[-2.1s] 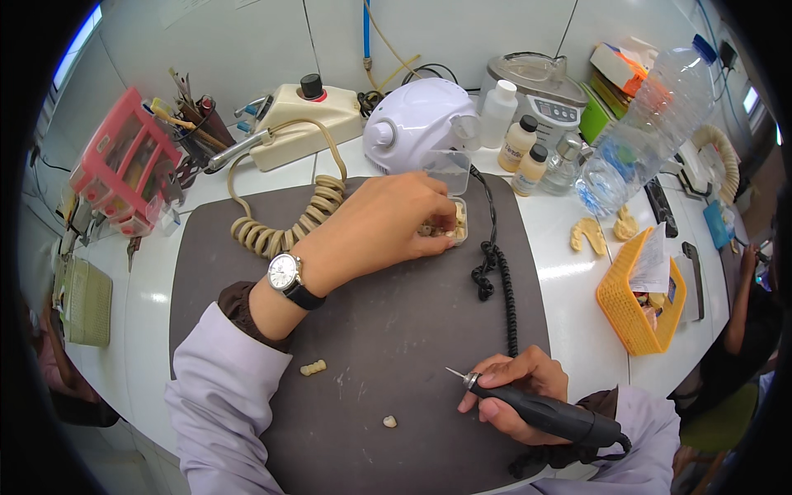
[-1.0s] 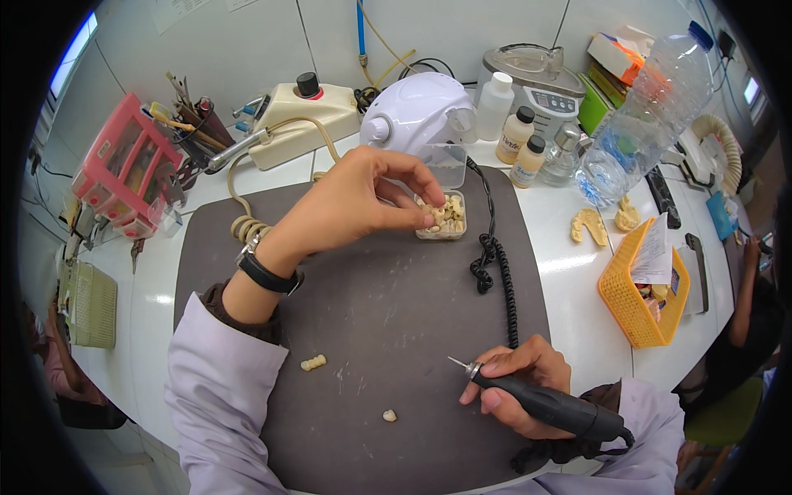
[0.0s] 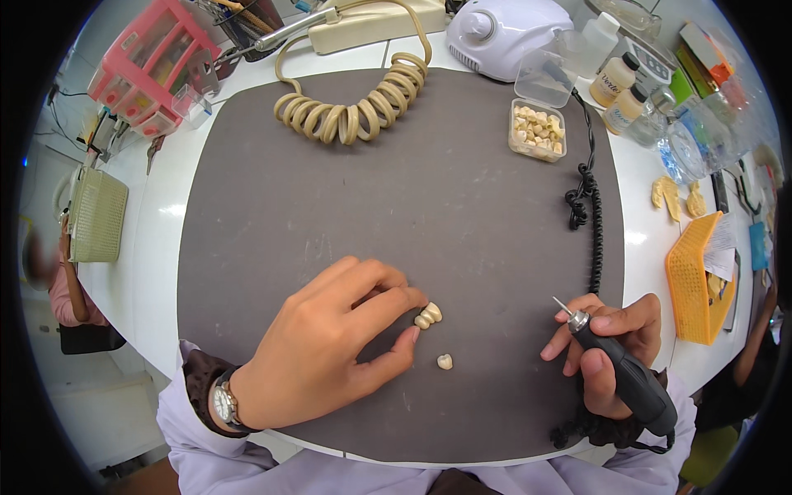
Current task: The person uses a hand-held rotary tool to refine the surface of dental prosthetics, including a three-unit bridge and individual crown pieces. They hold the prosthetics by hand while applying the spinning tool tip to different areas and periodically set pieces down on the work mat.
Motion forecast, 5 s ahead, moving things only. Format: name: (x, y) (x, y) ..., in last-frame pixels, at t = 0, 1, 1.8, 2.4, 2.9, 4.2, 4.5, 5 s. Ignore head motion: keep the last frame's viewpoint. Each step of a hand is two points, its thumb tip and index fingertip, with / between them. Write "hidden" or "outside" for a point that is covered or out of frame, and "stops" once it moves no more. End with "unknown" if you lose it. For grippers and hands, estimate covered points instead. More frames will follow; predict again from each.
left hand: (407, 336)/(421, 306) (412, 335)/(419, 318) (412, 334)/(421, 316) (407, 340)/(418, 311) (521, 122)/(528, 117) (540, 134)/(539, 126) (537, 129)/(543, 114) (523, 115)/(526, 108)
right hand: (584, 362)/(605, 315) (592, 362)/(610, 317) (590, 359)/(607, 317) (561, 363)/(586, 325) stops

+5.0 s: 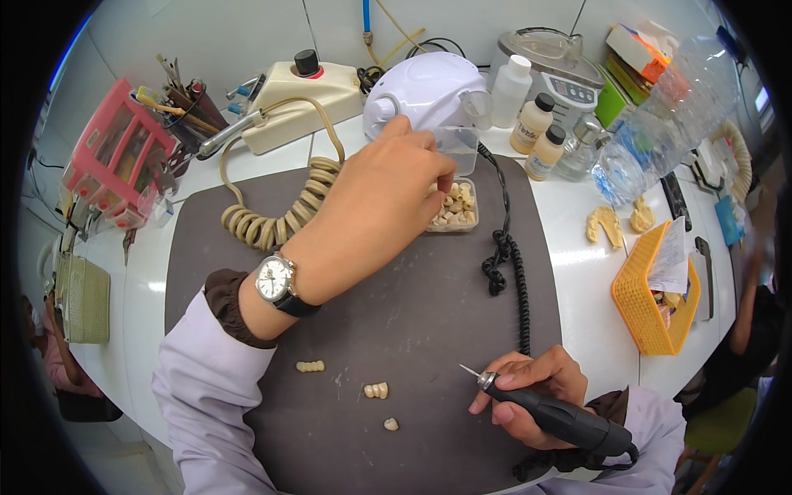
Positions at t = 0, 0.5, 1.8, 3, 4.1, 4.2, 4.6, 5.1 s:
black rotary handpiece: (557, 417) (557, 418) (556, 417) (557, 418) (552, 455) (551, 457) (530, 458) (570, 447)
left hand: (434, 194)/(435, 187) (443, 198)/(439, 194) (452, 200)/(440, 191) (454, 185)/(451, 167) (453, 187)/(451, 170) (451, 188)/(448, 172) (454, 189)/(444, 174) (385, 350)/(369, 344)
right hand: (490, 413)/(505, 380) (489, 412)/(504, 382) (486, 412)/(501, 382) (486, 411)/(501, 381) (480, 458)/(490, 434) (480, 464)/(490, 441) (455, 474)/(447, 453) (522, 435)/(531, 407)

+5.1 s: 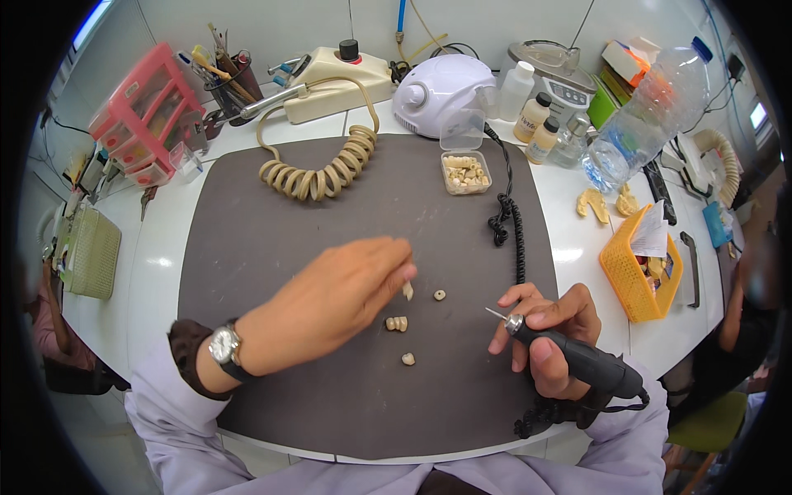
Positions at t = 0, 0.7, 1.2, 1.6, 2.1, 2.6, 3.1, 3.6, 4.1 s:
black rotary handpiece: (577, 359) (523, 424) (525, 414) (545, 408) (517, 417) (509, 416) (497, 427) stops
long ivory dental bridge: (407, 290) (423, 367) (429, 373) (434, 360) (428, 373) (432, 368) stops
left hand: (412, 274)/(396, 274) (412, 350)/(423, 350) (417, 382)/(431, 358) (414, 379)/(409, 362) (412, 386)/(401, 369) (413, 385)/(425, 362) (412, 376)/(407, 363) stops
right hand: (533, 350)/(539, 320) (470, 426)/(464, 405) (469, 417)/(480, 387) (491, 414)/(524, 366) (465, 411)/(466, 386) (464, 413)/(460, 389) (453, 406)/(451, 392) stops

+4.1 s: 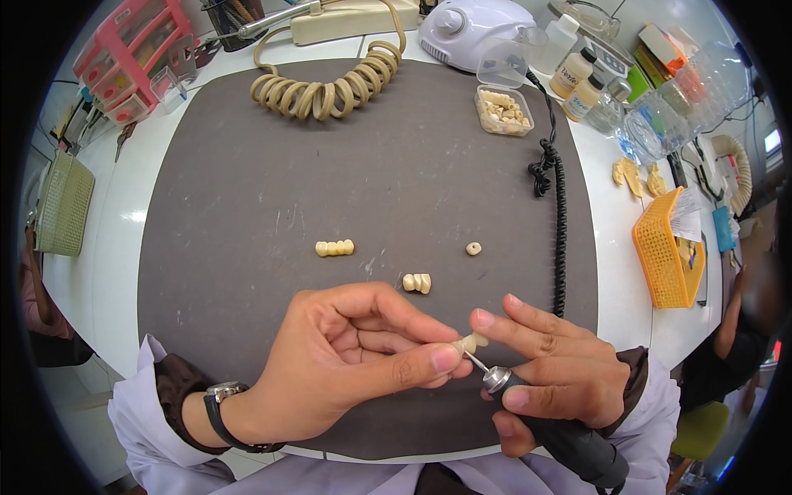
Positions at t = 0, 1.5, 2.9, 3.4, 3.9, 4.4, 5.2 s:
black rotary handpiece: (561, 432) (565, 433) (587, 422) (578, 412) (588, 401) stops
long ivory dental bridge: (469, 343) (468, 346) (463, 359) (468, 358) stops
left hand: (442, 353)/(432, 337) (442, 358)/(428, 339) (434, 379)/(437, 347) (453, 382)/(468, 354) (443, 379)/(458, 355) unknown
right hand: (499, 403)/(505, 390) (500, 404)/(508, 394) (521, 419)/(545, 387) (507, 414)/(524, 383) (518, 413)/(536, 368) (509, 420)/(533, 370) (516, 414)/(527, 379)

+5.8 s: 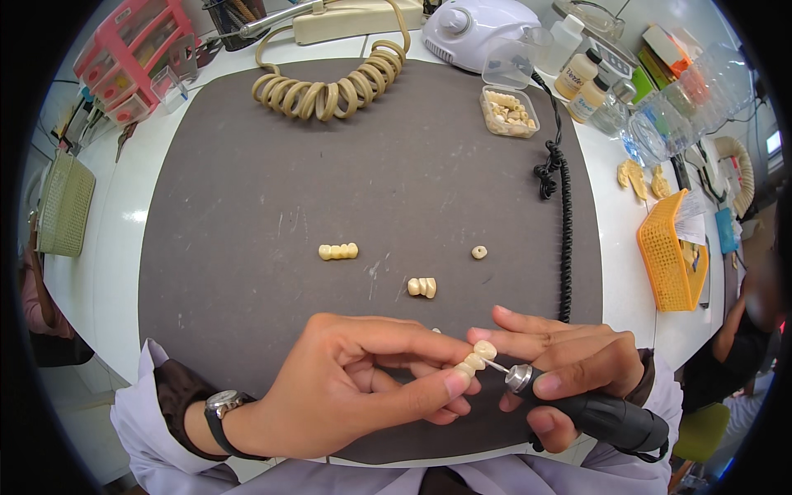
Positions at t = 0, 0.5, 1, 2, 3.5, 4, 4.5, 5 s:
black rotary handpiece: (590, 411) (594, 416) (592, 411) (597, 415) (612, 392) (614, 423) (593, 418) (566, 458)
long ivory dental bridge: (475, 360) (480, 363) (477, 359) (480, 369) (456, 11) (469, 299) (465, 384) (465, 375)
left hand: (459, 385)/(475, 358) (460, 386)/(481, 357) (457, 387)/(473, 357) (454, 391)/(470, 371) (460, 16)/(439, 21) (464, 321)/(440, 311) (449, 405)/(460, 387) (449, 402)/(450, 394)
right hand: (528, 422)/(527, 394) (531, 427)/(541, 395) (522, 429)/(548, 385) (533, 430)/(546, 399) (536, 374)/(568, 352) (542, 402)/(583, 390) (519, 412)/(530, 394) (505, 448)/(518, 443)

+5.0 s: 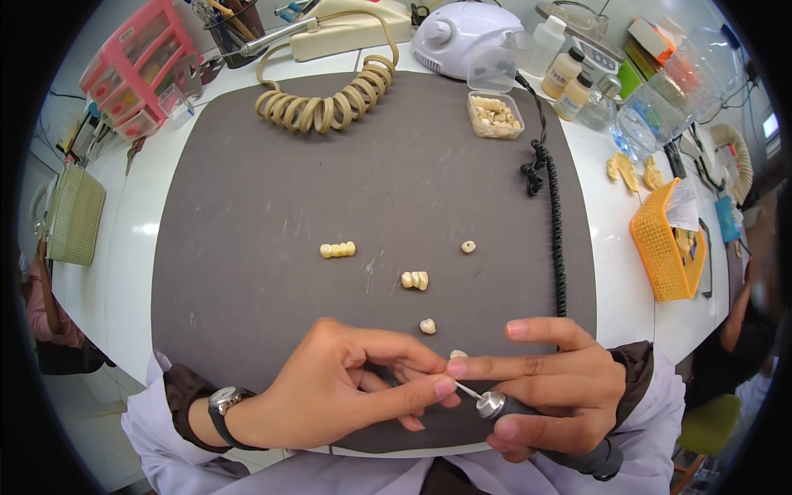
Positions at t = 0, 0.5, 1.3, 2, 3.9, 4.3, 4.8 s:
black rotary handpiece: (554, 439) (570, 409) (566, 400) (575, 392) (540, 422) stops
long ivory dental bridge: (455, 361) (439, 378) (432, 340) (440, 343) (449, 345) stops
left hand: (441, 386)/(443, 380) (433, 400)/(429, 377) (422, 355)/(445, 319) (431, 345)/(451, 325) (429, 379)/(423, 344) (432, 379)/(418, 346) (437, 380)/(417, 347)
right hand: (495, 431)/(504, 422) (499, 424)/(504, 393) (505, 414)/(498, 387) (515, 403)/(532, 365) (480, 416)/(484, 392) (483, 419)/(487, 395) (475, 416)/(486, 382)

